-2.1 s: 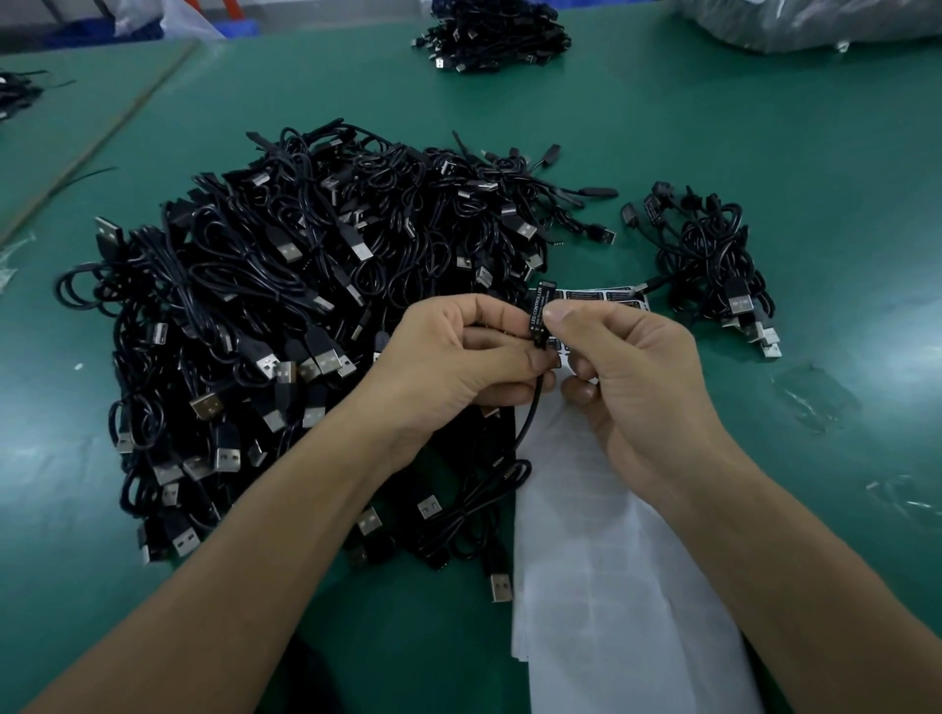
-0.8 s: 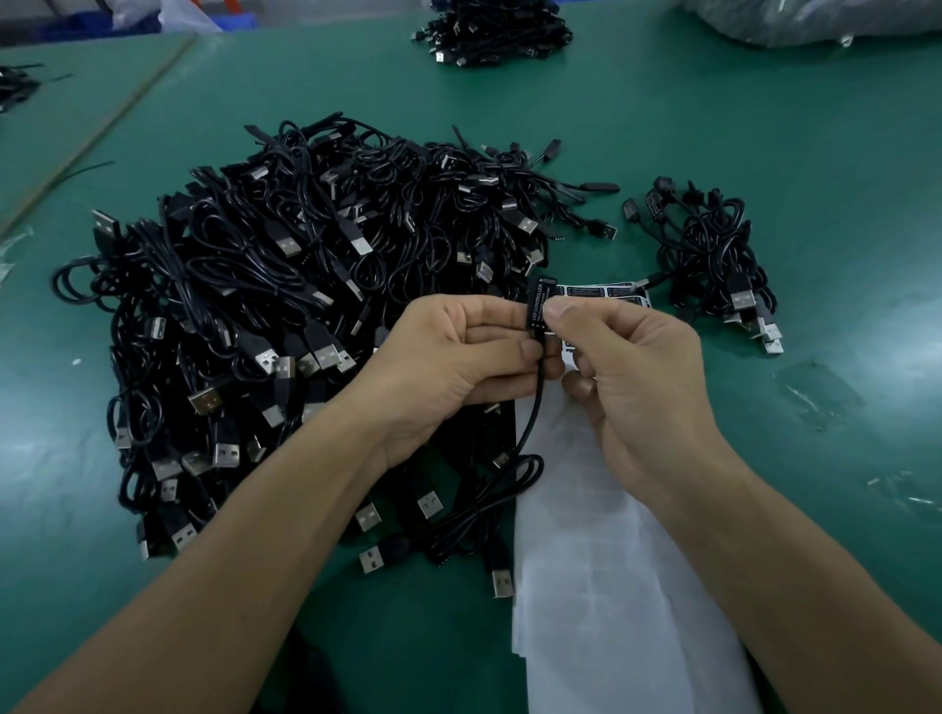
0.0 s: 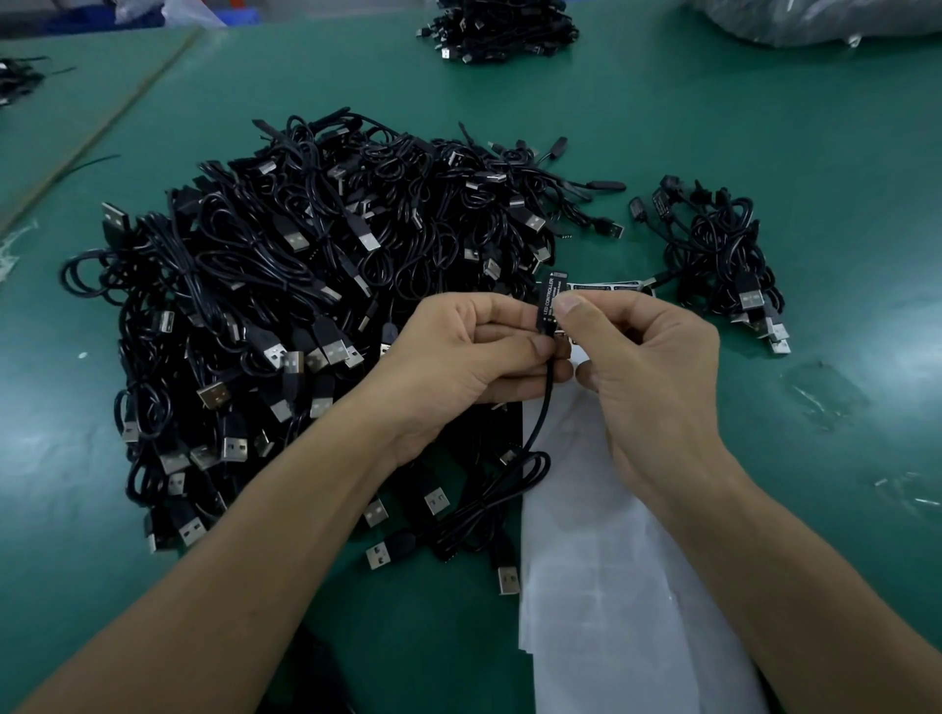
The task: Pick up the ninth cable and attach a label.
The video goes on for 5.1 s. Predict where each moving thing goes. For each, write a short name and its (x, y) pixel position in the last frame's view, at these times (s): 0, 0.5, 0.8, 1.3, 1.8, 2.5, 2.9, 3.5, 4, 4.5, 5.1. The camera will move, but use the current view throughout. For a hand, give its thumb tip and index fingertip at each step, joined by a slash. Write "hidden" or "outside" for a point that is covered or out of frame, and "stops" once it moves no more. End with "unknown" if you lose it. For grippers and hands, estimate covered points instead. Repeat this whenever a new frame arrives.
black USB cable: (493, 493) (494, 495) (497, 494) (495, 494) (494, 495) (493, 497) (495, 495) (492, 502) (466, 519) (465, 481) (603, 369)
left hand: (554, 349)/(559, 333) (553, 349)/(558, 337) (557, 348)/(562, 336) (555, 350)/(561, 335) (556, 351)/(560, 338) (560, 350)/(559, 337) (561, 349)/(556, 336) (568, 365)/(564, 344) (566, 343)/(560, 361) (506, 239)/(524, 285) (374, 190)/(424, 239)
right hand: (559, 296)/(557, 304) (552, 299)/(552, 305) (556, 295)/(556, 304) (556, 295)/(554, 304) (555, 295)/(554, 303) (549, 299)/(550, 302) (546, 300)/(561, 297) (550, 309)/(551, 290) (561, 293)/(586, 338) (528, 299)/(516, 352) (571, 318)/(569, 315)

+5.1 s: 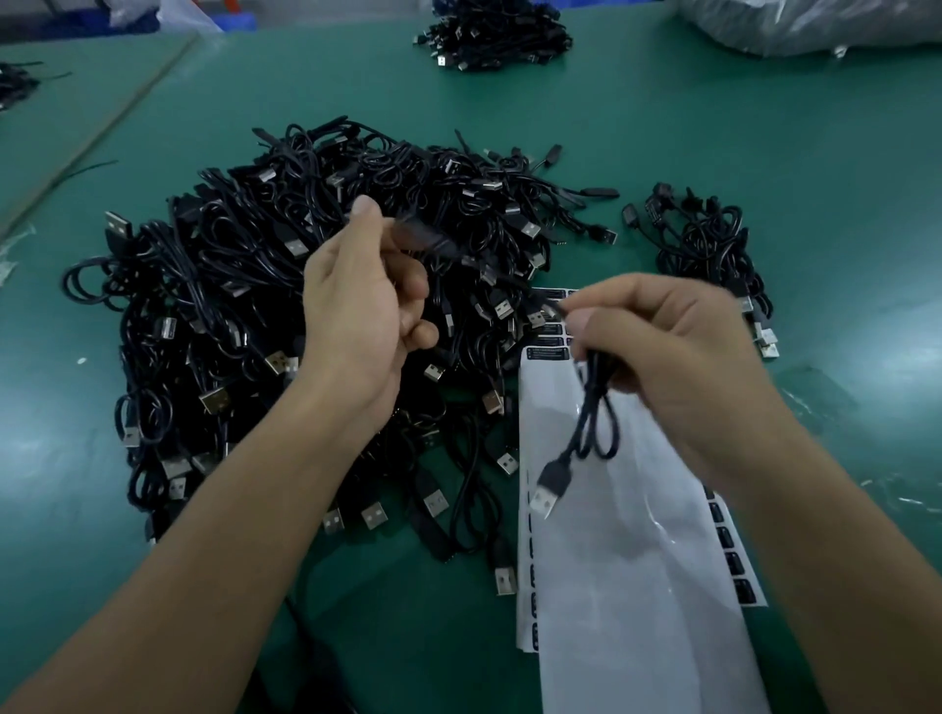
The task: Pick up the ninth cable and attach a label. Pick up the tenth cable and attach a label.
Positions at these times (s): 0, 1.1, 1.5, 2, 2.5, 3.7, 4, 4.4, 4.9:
black USB cable: (324, 191) (317, 196) (314, 197) (320, 196) (404, 293) (515, 252) (532, 238) (488, 320) (442, 397)
left hand: (371, 202)/(421, 249) (335, 211)/(365, 273) (412, 318)/(395, 344) (384, 284)/(394, 330) (369, 209)/(449, 244) (397, 261)/(329, 165) (484, 263)/(478, 265) (374, 215)/(429, 245) (400, 219)/(439, 263)
right hand: (563, 326)/(562, 323) (455, 245)/(452, 221) (367, 240)/(378, 257) (376, 244)/(377, 270) (518, 394)/(527, 407) (592, 332)/(593, 342) (609, 306)/(605, 320) (580, 393)/(585, 409) (575, 343)/(575, 360)

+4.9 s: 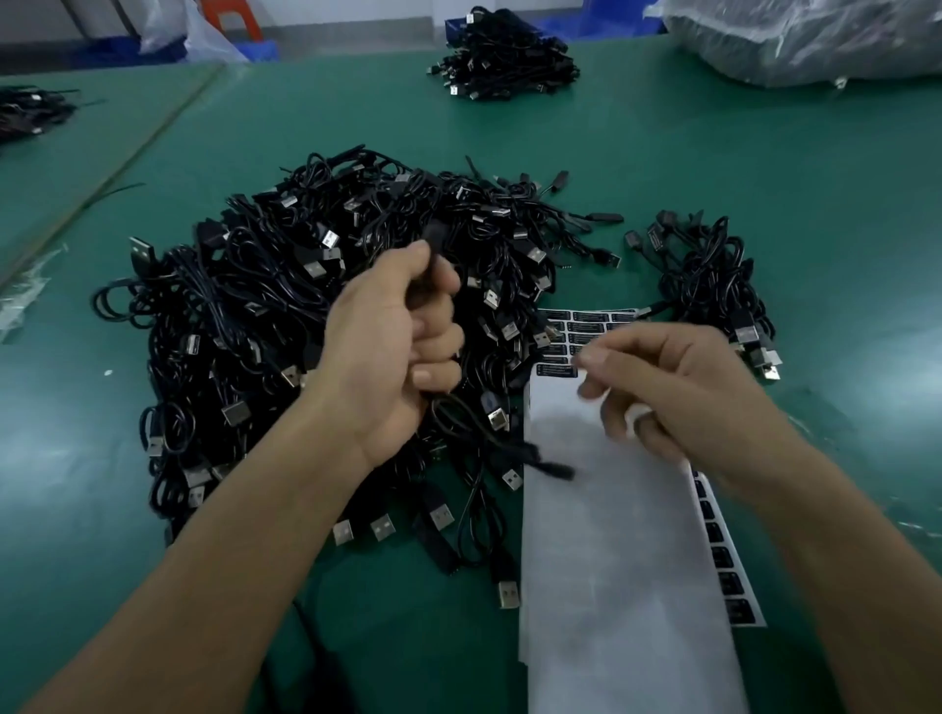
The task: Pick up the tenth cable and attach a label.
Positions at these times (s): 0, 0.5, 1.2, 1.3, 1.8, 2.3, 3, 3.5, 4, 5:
black USB cable: (456, 412) (477, 463) (483, 525) (481, 530) (481, 532) (474, 539) (470, 525) (469, 527) (481, 515) (466, 513)
small black label: (556, 369) (556, 369) (556, 369) (556, 369) (562, 380) hidden hidden hidden (550, 349) (581, 330)
white label backing sheet: (621, 542) (621, 542) (614, 544) (608, 543) (604, 539) (599, 541) (592, 543) (590, 543) (604, 545) (604, 550)
left hand: (418, 244)/(454, 286) (513, 288)/(547, 350) (573, 406)/(534, 368) (570, 402)/(537, 368) (555, 396)/(531, 383) (586, 392)/(532, 385) (549, 384)/(496, 376) (541, 378)/(497, 377) (512, 348)/(472, 345) (471, 299)/(494, 312)
right hand: (582, 362)/(582, 379) (551, 395)/(562, 375) (557, 382)/(575, 370) (556, 383)/(570, 365) (580, 372)/(570, 358) (573, 374)/(559, 348) (577, 367)/(561, 352) (573, 368)/(559, 351) (590, 374)/(591, 341) (582, 331)/(585, 344)

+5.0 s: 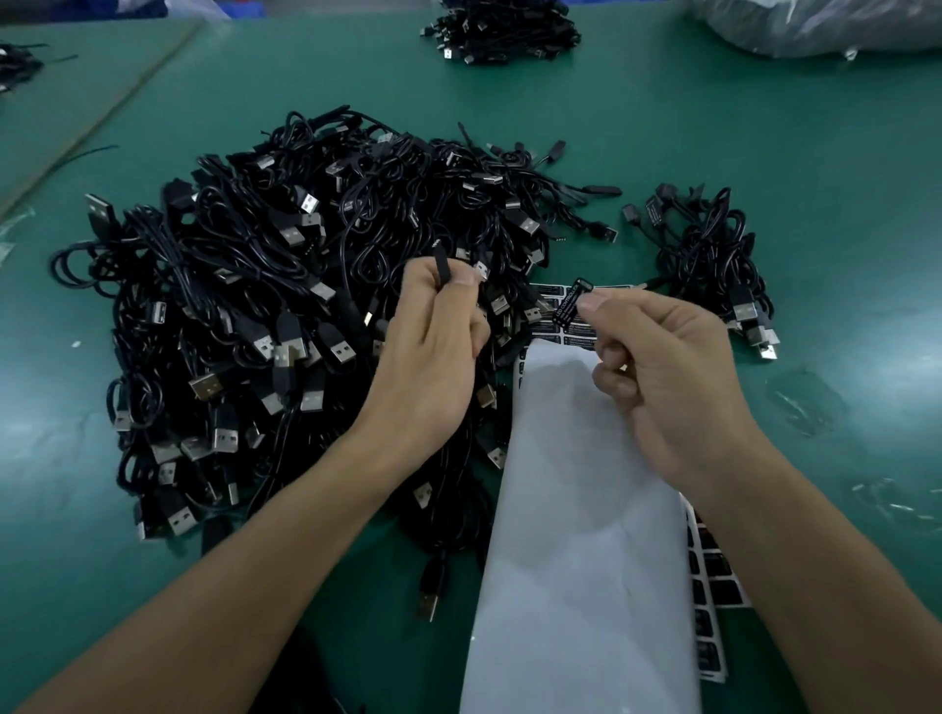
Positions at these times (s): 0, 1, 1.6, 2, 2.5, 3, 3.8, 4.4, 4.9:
black USB cable: (449, 493) (412, 475) (407, 478) (406, 477) (408, 475) (408, 476) stops
small black label: (571, 302) (557, 304) (549, 314) (547, 319) (547, 321) (544, 322) (545, 323) (548, 313) hidden
left hand: (457, 270)/(482, 284) (536, 330)/(543, 351) (529, 354)/(563, 361) (533, 353)/(561, 368) (536, 353)/(561, 370) (536, 354)/(562, 369) (543, 357)/(569, 365) stops
right hand: (573, 306)/(576, 319) (577, 308)/(563, 311) (561, 310)/(549, 328) (557, 311)/(545, 331) (552, 312)/(546, 327) (553, 311)/(545, 322) (549, 317)/(550, 319) (540, 323)/(554, 320) (538, 328)/(598, 297)

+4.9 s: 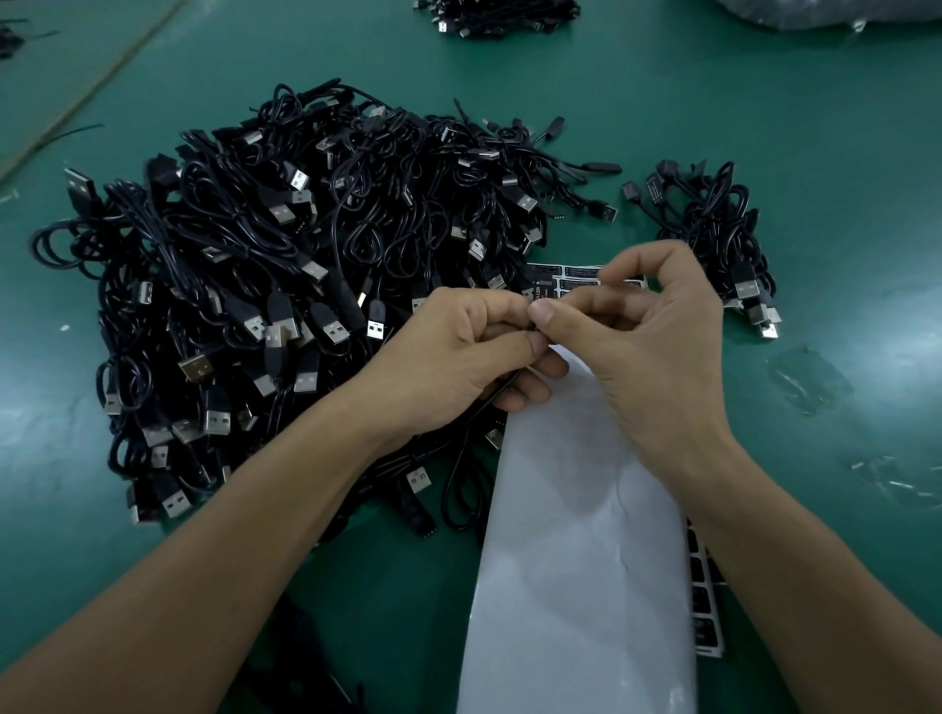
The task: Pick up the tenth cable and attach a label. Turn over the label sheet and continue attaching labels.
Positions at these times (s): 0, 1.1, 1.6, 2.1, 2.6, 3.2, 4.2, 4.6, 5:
black USB cable: (405, 464) (399, 488) (520, 294) (537, 316) (604, 383) hidden (566, 351) (411, 463) (416, 382)
white label backing sheet: (584, 520) (584, 520) (596, 509) (725, 493) (766, 334) (743, 398) (604, 612) stops
sheet of black labels: (702, 589) (702, 589) (702, 589) (702, 589) (609, 434) (589, 380) (608, 411) (613, 398) (613, 398)
left hand: (540, 339)/(565, 342) (565, 317)/(543, 375) (526, 308)/(525, 354) (573, 393)/(526, 367) (669, 570)/(599, 363) (614, 464)/(561, 376) (629, 433)/(536, 400) (531, 229)/(567, 281) (417, 162)/(456, 191)
right hand: (533, 307)/(595, 274) (568, 273)/(548, 310) (615, 320)/(636, 292) (683, 363)/(714, 313) (801, 279)/(797, 283) (769, 299)/(775, 298) (622, 304)/(653, 357) (569, 351)/(606, 308) (408, 393)/(452, 331)

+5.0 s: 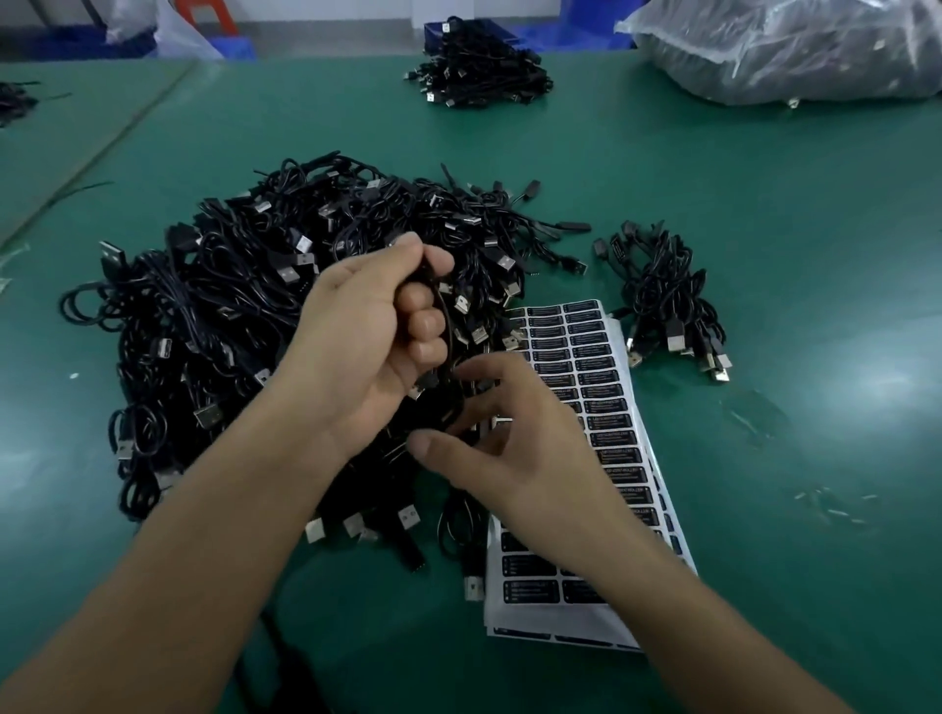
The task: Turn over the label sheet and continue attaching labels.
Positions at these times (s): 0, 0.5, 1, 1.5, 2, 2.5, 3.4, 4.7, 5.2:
black USB cable: (412, 427) (633, 295) (649, 284) hidden hidden hidden hidden hidden hidden
black USB cable: hidden hidden hidden hidden (465, 290) (503, 310) (558, 314) (424, 360) (441, 441)
sheet of black labels: (589, 434) (589, 434) (572, 461) (564, 460) stops
left hand: (414, 238)/(447, 264) (454, 278)/(486, 285) (569, 476)/(539, 393) (559, 461)/(529, 396) (428, 306)/(440, 300) (365, 260)/(377, 240) (542, 383)/(501, 390) (428, 219)/(466, 229) (485, 249)/(450, 338)
right hand: (405, 437)/(444, 380) (630, 253)/(619, 251) (657, 249)/(678, 222) (444, 287)/(479, 295) (472, 269)/(473, 288) (513, 300)/(512, 287) (559, 310)/(571, 303) (557, 333)/(586, 286) (547, 335)/(578, 310)

